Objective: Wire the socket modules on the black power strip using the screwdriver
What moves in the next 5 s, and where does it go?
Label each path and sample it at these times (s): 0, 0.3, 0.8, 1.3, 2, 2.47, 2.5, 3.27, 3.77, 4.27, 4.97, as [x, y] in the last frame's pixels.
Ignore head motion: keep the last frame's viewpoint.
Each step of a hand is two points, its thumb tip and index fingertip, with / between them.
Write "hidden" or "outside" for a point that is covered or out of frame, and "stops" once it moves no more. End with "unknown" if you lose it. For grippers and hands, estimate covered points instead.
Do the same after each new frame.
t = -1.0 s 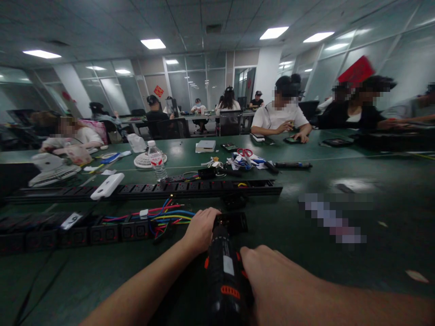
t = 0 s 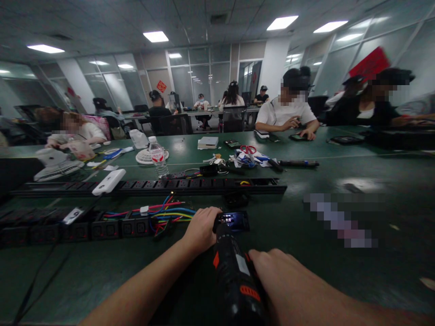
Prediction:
right hand: [258, 316]/[251, 284] [258, 315]/[252, 282] [261, 315]/[249, 282] [260, 310]/[254, 283] [264, 315]/[254, 279] [265, 320]/[254, 282] [266, 320]/[255, 282] [263, 319]/[253, 283] [264, 318]/[256, 286] [266, 323]/[255, 289] [250, 312]/[250, 288]

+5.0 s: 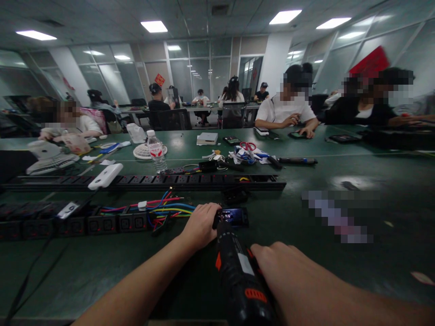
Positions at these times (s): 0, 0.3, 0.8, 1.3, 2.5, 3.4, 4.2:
right hand: [250, 307]/[250, 283] [258, 310]/[254, 285] [270, 313]/[254, 286] [274, 312]/[255, 288] [272, 313]/[256, 288] [274, 317]/[259, 289] [274, 310]/[259, 289]

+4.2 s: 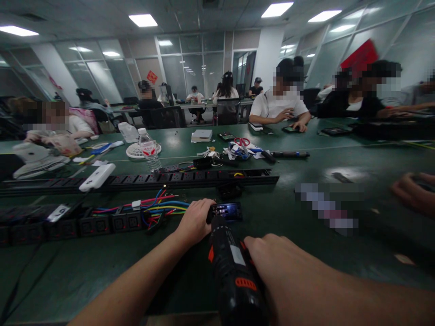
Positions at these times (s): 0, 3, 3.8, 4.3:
right hand: [264, 297]/[251, 278] [245, 287]/[239, 260] [248, 293]/[243, 271] unknown

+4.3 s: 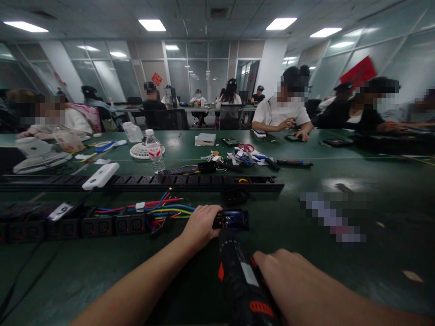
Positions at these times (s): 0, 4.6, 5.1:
left hand: [223, 226]/[223, 212] [210, 225]/[216, 215] [212, 221]/[214, 217]

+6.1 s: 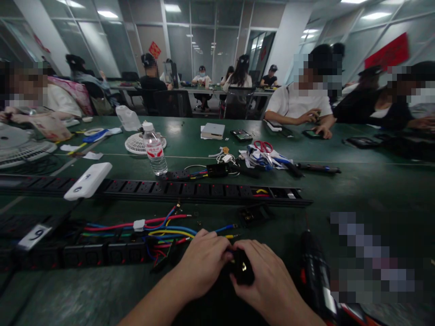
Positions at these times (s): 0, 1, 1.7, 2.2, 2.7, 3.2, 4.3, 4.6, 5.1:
black socket module: [241, 266] [243, 267] [248, 267] [241, 271] [250, 270] [252, 267] hidden hidden hidden
blue and yellow wire pair: [185, 235] [185, 238] [181, 239] [183, 240] [183, 240] [185, 239] [203, 245] stops
small metal screw: hidden hidden hidden hidden hidden hidden [249, 249] [250, 257] [255, 263]
right hand: [242, 272]/[236, 251] [236, 266]/[236, 252] [239, 271]/[237, 252] [238, 274]/[234, 256] [243, 273]/[240, 253] [254, 273]/[243, 253] [251, 254]/[247, 246] [249, 259]/[250, 254] [247, 269]/[248, 262]

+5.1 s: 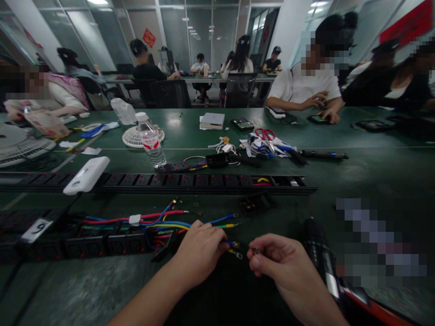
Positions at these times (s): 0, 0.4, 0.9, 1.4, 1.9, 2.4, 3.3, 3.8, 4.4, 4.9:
blue and yellow wire pair: [201, 236] [211, 249] stops
small metal screw: [254, 251] [253, 242] [256, 243] [253, 245] [250, 236] [242, 239] [236, 244] [238, 237] [226, 220] [219, 209]
small metal screw: hidden hidden hidden [218, 223] [219, 227] [216, 228] [222, 235] [220, 232] hidden hidden
left hand: [225, 242]/[224, 245] [203, 218]/[208, 208] [200, 211]/[205, 207] [223, 226]/[221, 218] [222, 231]/[223, 222] [219, 232]/[221, 223] [223, 233]/[226, 233] [222, 228]/[226, 231] [203, 206]/[205, 209] [204, 209]/[198, 230]
right hand: [246, 257]/[247, 250] [249, 245]/[247, 238] [251, 244]/[249, 242] [249, 244]/[247, 242] [250, 239]/[247, 234] [242, 235]/[235, 232] [234, 236]/[238, 253] [238, 235]/[236, 242] [222, 206]/[227, 204] [250, 216]/[246, 209]

